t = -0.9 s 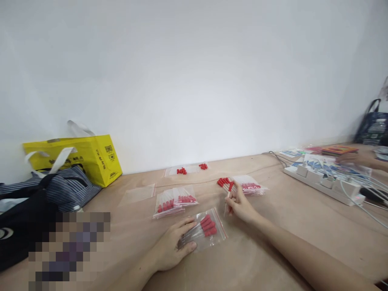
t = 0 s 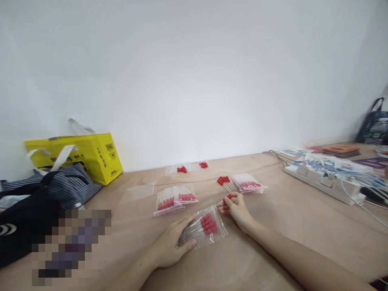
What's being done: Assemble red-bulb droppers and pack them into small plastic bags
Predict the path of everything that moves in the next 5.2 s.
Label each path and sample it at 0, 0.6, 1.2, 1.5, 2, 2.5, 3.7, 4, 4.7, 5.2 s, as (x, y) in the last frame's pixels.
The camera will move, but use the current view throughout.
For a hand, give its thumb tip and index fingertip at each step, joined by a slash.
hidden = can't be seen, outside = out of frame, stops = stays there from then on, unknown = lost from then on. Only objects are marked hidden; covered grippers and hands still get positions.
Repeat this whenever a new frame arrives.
clear zip bag of red droppers: (204, 228) (202, 226) (202, 225) (206, 230) (207, 228) (211, 221) (208, 201) stops
red-bulb dropper: (225, 200) (202, 214) hidden hidden hidden hidden hidden hidden hidden hidden
left hand: (193, 243)/(196, 216) (193, 242)/(197, 216) (194, 242)/(199, 217) (194, 241)/(200, 222) (193, 239)/(200, 225) (205, 249)/(208, 234) (200, 213)/(199, 218) (200, 213)/(198, 217) (201, 212)/(203, 215) (206, 211)/(208, 214)
right hand: (222, 197)/(230, 196) (208, 209)/(209, 210) (204, 210)/(206, 202) (211, 217)/(213, 214) (214, 217)/(220, 215) (228, 230)/(233, 228) (224, 210)/(225, 212) (227, 207)/(226, 210) (224, 209)/(223, 210) (221, 210)/(220, 209)

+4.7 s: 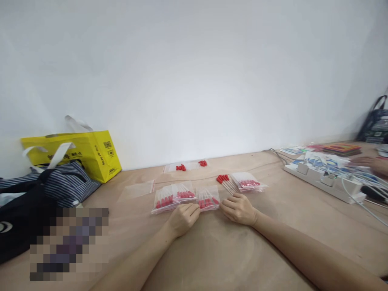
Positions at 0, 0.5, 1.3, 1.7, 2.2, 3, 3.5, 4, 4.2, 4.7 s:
clear zip bag of red droppers: (208, 199) (208, 199) (208, 200) (207, 200) (207, 197) (208, 187) stops
small clear zip bag: (136, 190) (136, 190) (136, 190) (136, 190) (136, 190) (138, 189) (135, 183) (187, 240) (188, 238) (195, 235)
left hand: (199, 211)/(201, 213) (205, 210)/(206, 213) (203, 210)/(205, 212) (203, 210)/(201, 213) (202, 209)/(202, 211) (145, 192)/(142, 190) (138, 190)/(140, 189) (188, 260)/(189, 249) (186, 268)/(196, 231) (199, 260)/(202, 222)
right hand: (222, 208)/(222, 208) (220, 208)/(218, 208) (216, 210)/(213, 209) (215, 208)/(215, 208) (208, 207)/(211, 212) (211, 194)/(207, 192) (231, 184)/(229, 187) (225, 183)/(224, 185) (224, 183)/(225, 186) (222, 196)/(227, 179)

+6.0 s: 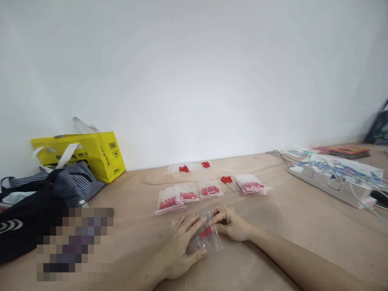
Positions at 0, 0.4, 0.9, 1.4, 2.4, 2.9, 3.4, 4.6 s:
red-bulb dropper: hidden hidden hidden (231, 200) (200, 230) stops
red-bulb dropper: hidden hidden hidden hidden hidden hidden (232, 190) (202, 224)
left hand: (204, 254)/(205, 220) (189, 248)/(193, 224) (192, 255)/(197, 230) (196, 252)/(200, 228) (193, 248)/(198, 223) (194, 249)/(200, 227) unknown
right hand: (209, 230)/(208, 231) (229, 195)/(224, 195) (226, 184)/(227, 181) (228, 196)/(233, 184) (209, 220)/(211, 229) (231, 185)/(228, 185) (229, 192)/(235, 177) (212, 214)/(212, 223)

